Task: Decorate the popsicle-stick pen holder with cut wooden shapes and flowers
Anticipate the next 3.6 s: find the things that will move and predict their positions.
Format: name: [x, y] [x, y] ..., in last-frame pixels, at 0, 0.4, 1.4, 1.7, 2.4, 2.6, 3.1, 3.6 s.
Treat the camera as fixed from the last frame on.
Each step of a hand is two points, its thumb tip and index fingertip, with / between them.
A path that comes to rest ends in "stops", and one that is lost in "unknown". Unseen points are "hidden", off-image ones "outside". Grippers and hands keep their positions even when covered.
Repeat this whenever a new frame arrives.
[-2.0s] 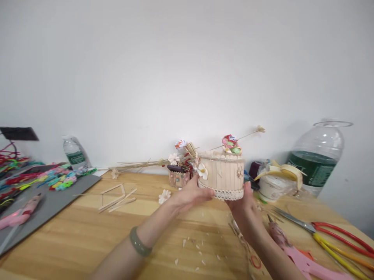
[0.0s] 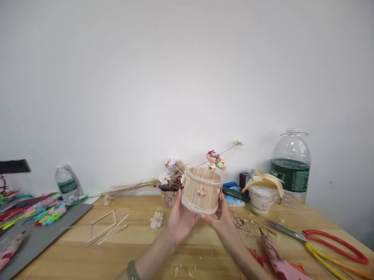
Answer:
round popsicle-stick pen holder: [202, 191] [198, 192] [200, 207] [200, 201] [203, 194] [204, 191] [209, 191] [249, 186]
left hand: [184, 190]/[198, 187] [184, 190]/[200, 189] [192, 198]/[202, 200] [188, 197]/[198, 199] unknown
right hand: [203, 210]/[215, 189] [199, 213]/[217, 191] [210, 220]/[208, 196] [206, 224]/[205, 195] [211, 196]/[214, 181] [220, 184]/[213, 182] [224, 183]/[216, 181] [270, 179]/[257, 173]

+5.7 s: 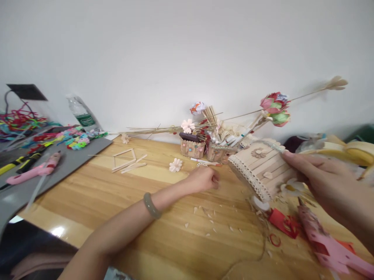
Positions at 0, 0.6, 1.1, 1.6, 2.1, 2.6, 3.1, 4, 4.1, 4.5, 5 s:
round popsicle-stick pen holder: [263, 169] [253, 180] [242, 177] [232, 174] [226, 176] [225, 172] [225, 173] [233, 170] [232, 171] [233, 171] [225, 170]
left hand: [216, 186]/[219, 185] [215, 186]/[216, 185] [215, 164]/[213, 162] [223, 160]/[219, 158] [223, 169]/[218, 166] [221, 159]/[215, 157] [217, 158]/[212, 156] [230, 178]/[230, 179] [230, 178]/[231, 179] [223, 172]/[227, 172] [211, 150]/[213, 150]
right hand: [278, 153]/[273, 166] [267, 170]/[259, 175] unknown

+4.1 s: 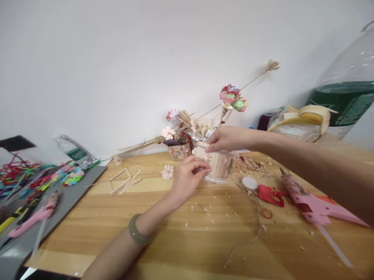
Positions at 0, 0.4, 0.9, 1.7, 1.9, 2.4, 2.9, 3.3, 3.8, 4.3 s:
small cut wooden piece: hidden hidden hidden hidden hidden hidden [193, 205] [196, 206] [222, 211] [238, 208]
left hand: [210, 169]/[211, 169] [203, 166]/[207, 164] [187, 150]/[190, 148] [177, 145]/[180, 146] [181, 172]/[183, 171] [190, 208]/[193, 202] [189, 207]/[194, 206] [191, 206]/[195, 207] [221, 209]/[217, 207] [238, 208]/[236, 207]
right hand: [206, 151]/[220, 151] [208, 152]/[220, 153] [211, 162]/[220, 167] [228, 170]/[223, 166] unknown

